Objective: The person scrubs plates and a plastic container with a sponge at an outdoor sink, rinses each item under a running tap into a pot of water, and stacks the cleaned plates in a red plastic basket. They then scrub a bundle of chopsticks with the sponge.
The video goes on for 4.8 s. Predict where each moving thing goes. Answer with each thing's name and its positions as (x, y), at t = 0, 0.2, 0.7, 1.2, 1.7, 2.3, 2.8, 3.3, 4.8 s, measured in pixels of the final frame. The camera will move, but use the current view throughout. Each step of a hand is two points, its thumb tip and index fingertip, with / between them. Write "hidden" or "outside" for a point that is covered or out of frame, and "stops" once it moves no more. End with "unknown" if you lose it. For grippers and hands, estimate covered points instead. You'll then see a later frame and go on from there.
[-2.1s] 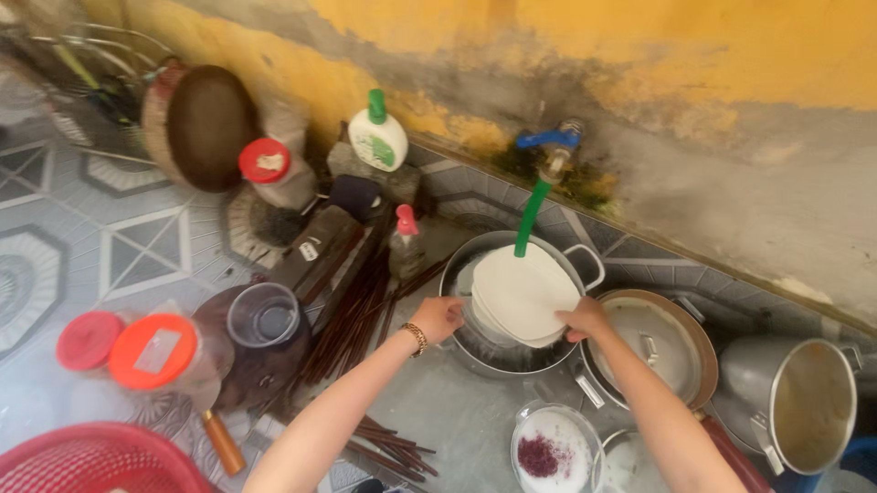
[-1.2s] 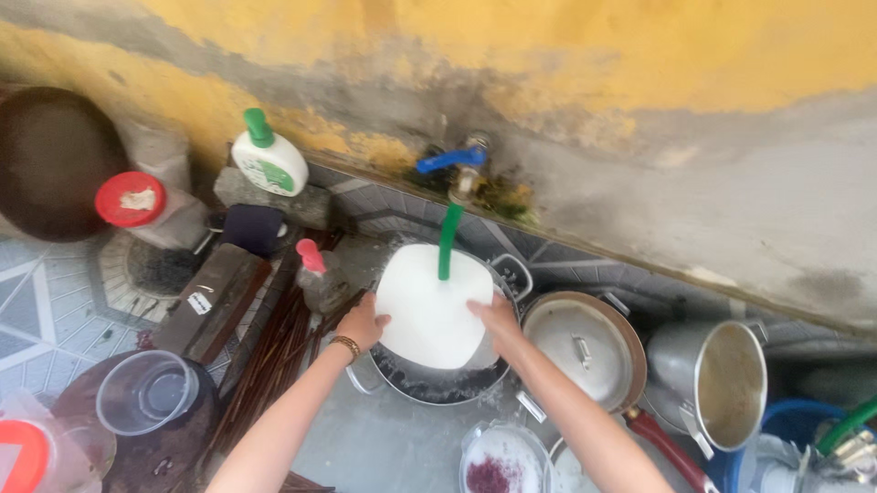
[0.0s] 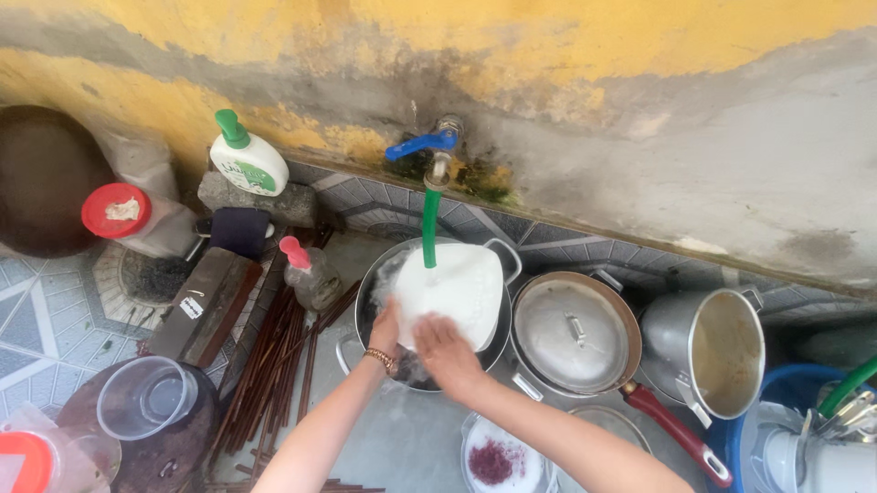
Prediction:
white square plate: (448, 296) (465, 311) (473, 312) (398, 303) (442, 308) outside outside outside outside
white square plate: hidden (457, 278) (457, 278) (457, 278) (457, 278) (457, 278) (457, 278) (449, 294) (482, 318)
left hand: (392, 293)/(410, 297) (407, 295)/(431, 303) (424, 319)/(426, 308) (346, 285)/(348, 277) (406, 295)/(394, 284) outside outside outside (416, 307)/(440, 326)
right hand: (430, 362)/(418, 328) (464, 364)/(457, 348) (511, 298)/(502, 293) (451, 307)/(443, 307) (491, 307)/(483, 302) (399, 303)/(394, 307) (429, 290)/(430, 288) (477, 292)/(491, 269) (538, 327)/(534, 308)

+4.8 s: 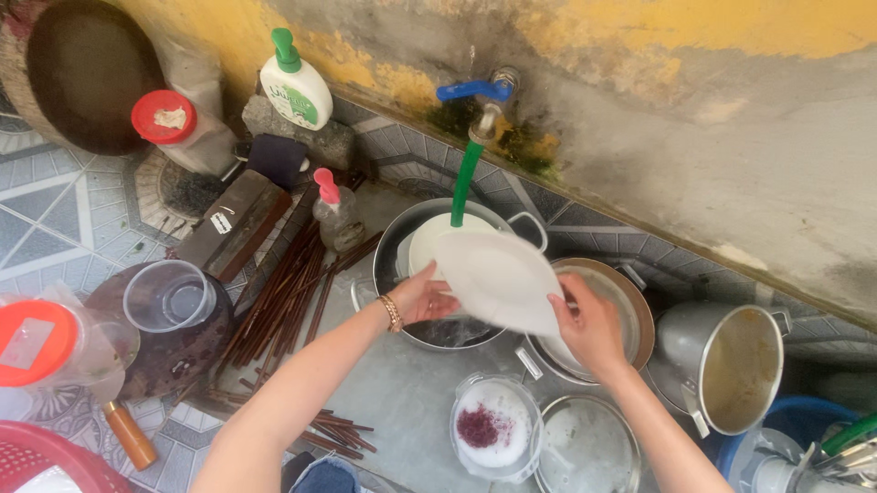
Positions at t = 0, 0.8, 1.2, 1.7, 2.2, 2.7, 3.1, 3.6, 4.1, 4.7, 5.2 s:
white square plate: (499, 281) (454, 263) (456, 270) (334, 276) outside outside outside outside stops
white round plate: (436, 241) (436, 241) (436, 241) (436, 241) (436, 241) (436, 241) (460, 253) (450, 250) (483, 263) (465, 281) (499, 280)
left hand: (433, 264)/(454, 288) (403, 260)/(411, 254) (406, 265)/(408, 256) (286, 291)/(287, 264) outside outside outside (308, 304)/(309, 284) (426, 266)/(416, 257) (413, 285)/(414, 288) (435, 256)/(447, 253)
right hand: (553, 301)/(554, 281) (505, 279)/(504, 251) (503, 293)/(501, 266) (436, 281)/(427, 263) (402, 258)/(392, 259) (465, 247)/(459, 246) (491, 266)/(511, 245) (471, 275)/(474, 271) (525, 277)/(529, 258) (510, 293)/(512, 268) (550, 295)/(552, 266)

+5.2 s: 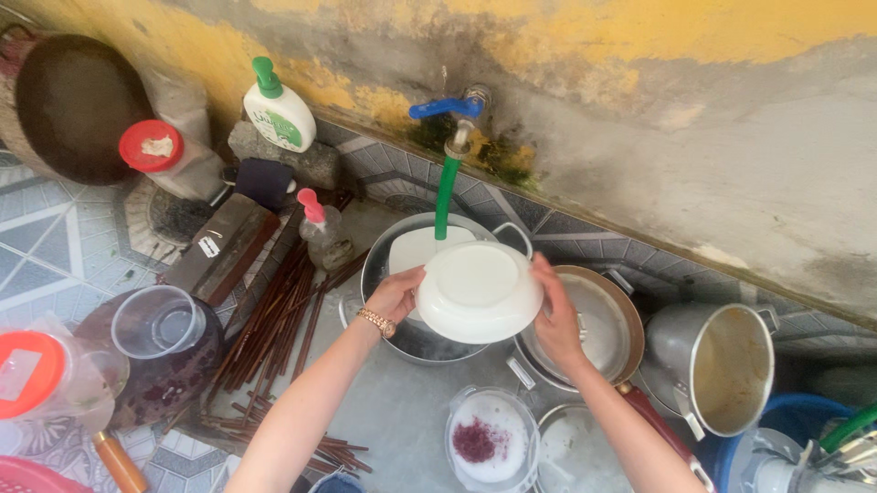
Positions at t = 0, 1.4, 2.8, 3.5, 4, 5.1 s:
white round plate: (480, 290) (266, 322) outside outside stops
white square plate: (419, 251) (419, 251) (449, 264) (451, 268) (440, 291) (451, 273)
left hand: (421, 271)/(433, 267) (227, 347)/(199, 324) outside (238, 364)/(230, 344) (396, 300)/(388, 282) (403, 293)/(404, 282)
right hand: (535, 303)/(534, 274) (362, 297)/(346, 271) (476, 282)/(486, 278) (495, 283)/(493, 274) (481, 305)/(477, 293) (503, 287)/(507, 254)

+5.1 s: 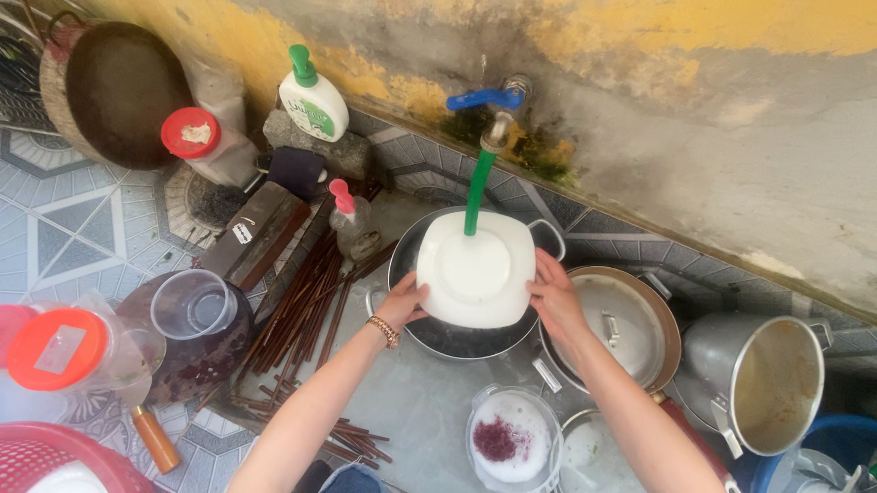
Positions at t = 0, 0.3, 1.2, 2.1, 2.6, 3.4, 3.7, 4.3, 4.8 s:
white square plate: (476, 268) (478, 276) (139, 382) outside outside (32, 484) (32, 484) hidden hidden
small white round plate: hidden hidden hidden hidden hidden (456, 284) (446, 280) (496, 293) (484, 294)
metal spoon: hidden hidden (437, 249) (437, 249) (437, 249) (437, 249) (437, 249) (495, 277) (455, 246)
left hand: (425, 286)/(426, 275) (428, 287)/(431, 285) (104, 471)/(97, 459) outside (89, 475)/(73, 487) (415, 322)/(421, 306) (403, 315)/(409, 303) (467, 294)/(449, 252) (459, 262)/(456, 261)
right hand: (528, 284)/(533, 250) (535, 291)/(535, 257) (428, 261)/(417, 255) (475, 251)/(469, 248) (506, 271)/(516, 261) (468, 267)/(494, 245) (449, 253)/(468, 261) (513, 275)/(520, 265) (501, 286)/(510, 272)

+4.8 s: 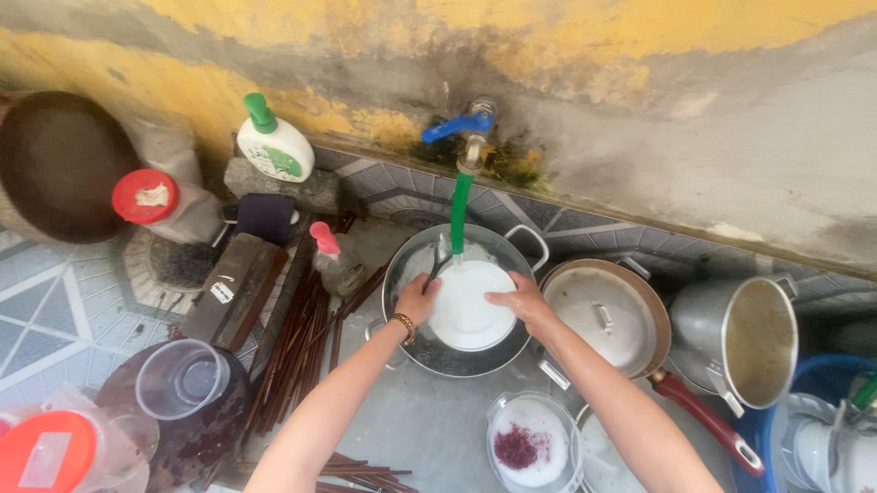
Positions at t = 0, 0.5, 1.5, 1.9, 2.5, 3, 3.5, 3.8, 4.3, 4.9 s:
small white round plate: (471, 304) (463, 286) (467, 289) (469, 297) (463, 289) (506, 282) (460, 283) (459, 292) (467, 309) (495, 303)
small white round plate: hidden hidden (461, 323) (464, 318) (468, 309) (423, 277) (437, 298) (436, 318) (429, 329) (467, 275)
metal spoon: (437, 264) (428, 252) (466, 319) (471, 305) (427, 274) (385, 254) (402, 268) (407, 265) (398, 289) (428, 271)
left hand: (441, 278)/(438, 276) (426, 285)/(425, 270) (453, 295)/(437, 268) (464, 316)/(438, 262) (443, 283)/(432, 273) (394, 264)/(378, 253) (424, 270)/(420, 276) (432, 277)/(418, 272) (418, 289)/(427, 299) (438, 275)/(439, 270)
right hand: (487, 295)/(492, 278) (488, 282)/(494, 260) (484, 281)/(489, 275) (503, 267)/(495, 272) (492, 252)/(483, 261) (547, 263)/(534, 268) (490, 277)/(484, 277) (481, 296)/(478, 287) (486, 316)/(483, 298) (503, 303)/(503, 271)

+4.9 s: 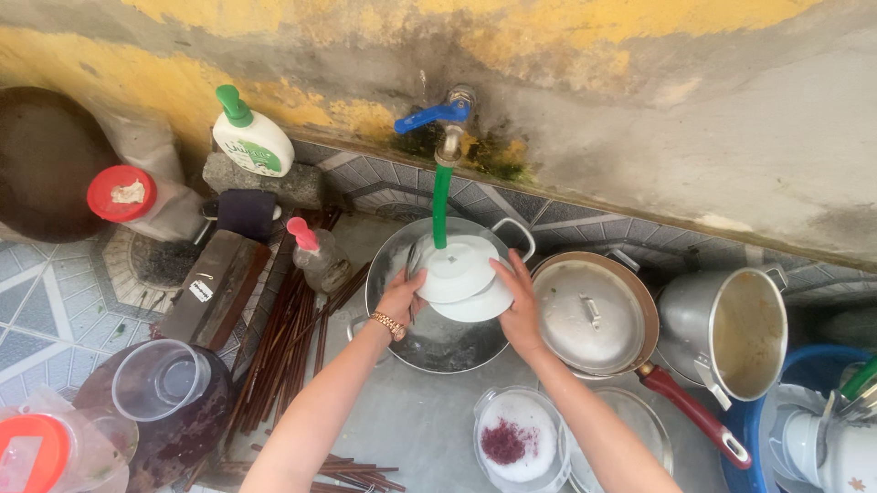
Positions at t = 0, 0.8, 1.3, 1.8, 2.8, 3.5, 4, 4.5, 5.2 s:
small white round plate: (481, 296) (457, 296) (494, 263) (474, 276) (400, 282) outside outside outside outside
small white round plate: (455, 268) (420, 269) (391, 274) (425, 289) (390, 271) outside outside outside hidden
metal spoon: (412, 264) (371, 263) (340, 260) (393, 260) (354, 251) outside hidden hidden hidden
left hand: (425, 269)/(427, 263) (382, 267)/(385, 262) (349, 261)/(357, 260) (400, 259)/(411, 265) (381, 260)/(368, 267) outside outside outside (305, 345)/(299, 328)
right hand: (489, 296)/(489, 264) (476, 283)/(474, 269) (535, 264)/(534, 253) (517, 277)/(514, 266) (443, 280)/(435, 269) (313, 316)/(305, 316) (280, 352)/(274, 355) (327, 326)/(324, 331) (487, 284)/(496, 276)

